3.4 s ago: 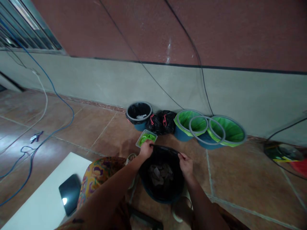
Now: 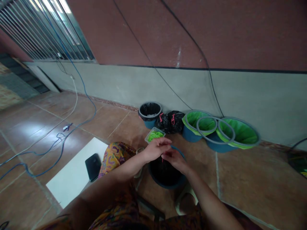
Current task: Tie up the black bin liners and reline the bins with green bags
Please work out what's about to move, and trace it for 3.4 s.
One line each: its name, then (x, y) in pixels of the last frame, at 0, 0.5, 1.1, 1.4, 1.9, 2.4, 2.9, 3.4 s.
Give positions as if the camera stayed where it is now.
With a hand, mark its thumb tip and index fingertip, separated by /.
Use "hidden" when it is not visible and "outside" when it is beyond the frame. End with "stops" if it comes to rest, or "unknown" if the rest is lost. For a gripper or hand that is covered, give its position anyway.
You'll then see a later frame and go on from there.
left hand: (170, 147)/(172, 143) (169, 159)/(171, 160) (164, 150)/(166, 152) (173, 163)/(175, 164) (172, 162)/(171, 171) (170, 160)/(164, 168) (167, 161)/(167, 160) (165, 160)/(170, 161)
right hand: (162, 156)/(163, 157) (167, 147)/(165, 151) (178, 143)/(176, 142) (164, 154)/(161, 155) (172, 147)/(171, 149) (170, 158)/(170, 163) (170, 167)/(173, 173) (172, 160)/(165, 158)

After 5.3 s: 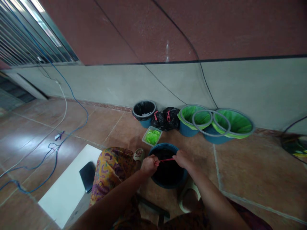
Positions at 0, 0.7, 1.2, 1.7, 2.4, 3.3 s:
left hand: (159, 161)/(157, 166) (169, 163)/(168, 161) (168, 160)/(166, 164) (165, 157)/(162, 157) (161, 158)/(165, 158) (164, 158)/(163, 160)

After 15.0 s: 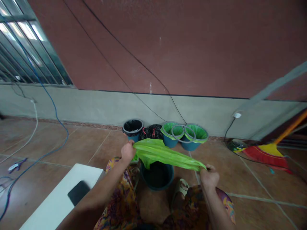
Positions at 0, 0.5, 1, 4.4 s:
green plastic bag: (163, 155) (154, 163) (149, 158) (163, 164)
left hand: (133, 149)/(134, 143) (157, 167)/(158, 163) (158, 164)/(158, 157) (151, 178)/(153, 173)

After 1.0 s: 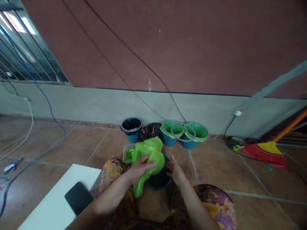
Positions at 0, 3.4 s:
green plastic bag: (148, 158) (162, 164)
left hand: (157, 165)/(158, 157) (150, 180)/(152, 174)
right hand: (174, 154)/(170, 156) (163, 137)/(164, 137)

